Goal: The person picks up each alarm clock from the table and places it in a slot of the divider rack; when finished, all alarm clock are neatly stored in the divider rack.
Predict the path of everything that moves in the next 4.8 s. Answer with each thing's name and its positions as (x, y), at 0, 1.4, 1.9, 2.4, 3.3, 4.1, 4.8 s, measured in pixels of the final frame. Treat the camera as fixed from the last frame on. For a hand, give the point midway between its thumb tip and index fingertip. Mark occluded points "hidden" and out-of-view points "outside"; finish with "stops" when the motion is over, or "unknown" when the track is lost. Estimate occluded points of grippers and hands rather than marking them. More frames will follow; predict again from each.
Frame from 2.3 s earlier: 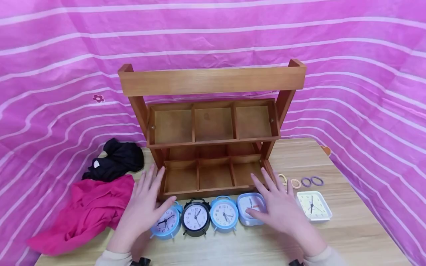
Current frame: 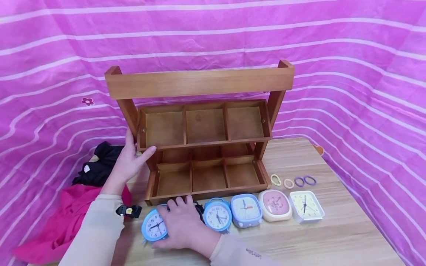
light blue round alarm clock: (156, 225) (153, 219) (163, 189) (169, 181) stops
right hand: (149, 228) (147, 221) (159, 191) (165, 182) (167, 183) (167, 182) (173, 186)

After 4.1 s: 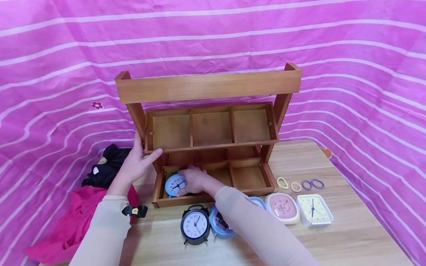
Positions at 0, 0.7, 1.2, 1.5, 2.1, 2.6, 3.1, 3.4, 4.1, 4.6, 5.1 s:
black round alarm clock: (195, 225) (195, 225) (195, 225) (195, 223) (195, 224) (195, 223) (194, 222) (192, 220) (200, 198) (210, 180) (213, 176)
right hand: (173, 184) (180, 188) (183, 218) (185, 227) (189, 227) (188, 228) (188, 226) (186, 224) (194, 200) (205, 184) (209, 179)

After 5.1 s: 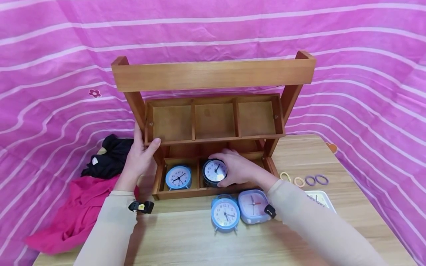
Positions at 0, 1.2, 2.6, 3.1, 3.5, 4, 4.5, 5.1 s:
right hand: (211, 174) (212, 175) (209, 188) (210, 215) (215, 220) (215, 220) (216, 219) (215, 216)

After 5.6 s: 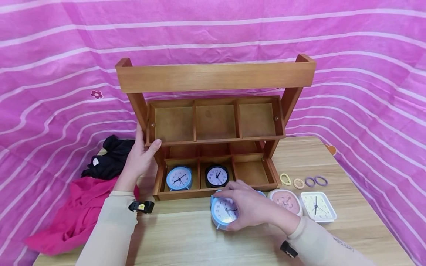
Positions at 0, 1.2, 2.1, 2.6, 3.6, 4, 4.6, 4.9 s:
light blue round alarm clock: (225, 210) (248, 170) (252, 170) stops
pale blue square alarm clock: (260, 196) (260, 196) (260, 196) (260, 196) (260, 196) (260, 196) (251, 202) (253, 206)
right hand: (217, 214) (243, 173) (247, 173) (246, 174) (248, 174) (250, 191) (249, 212) (250, 217)

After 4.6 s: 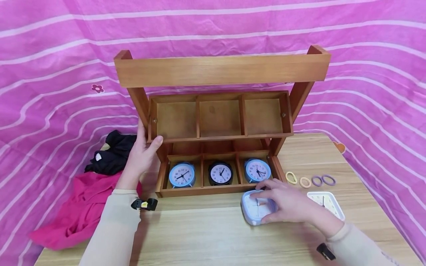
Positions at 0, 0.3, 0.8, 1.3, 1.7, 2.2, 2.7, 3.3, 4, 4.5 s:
pale blue square alarm clock: (258, 207) (258, 209) (257, 210) (250, 200) (235, 175) (204, 136) (179, 117) (173, 120) stops
right hand: (253, 212) (254, 217) (252, 217) (245, 208) (230, 182) (197, 140) (171, 118) (166, 126) (170, 131) (185, 137)

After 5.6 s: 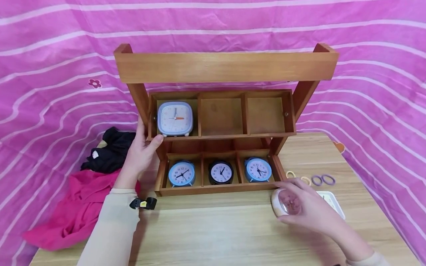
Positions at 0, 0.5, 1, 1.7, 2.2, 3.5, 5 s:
pink and cream alarm clock: (288, 202) (289, 205) (288, 207) (284, 184) (254, 143) (220, 120) (223, 120)
right hand: (273, 203) (281, 210) (282, 210) (277, 188) (247, 145) (211, 121) (249, 146)

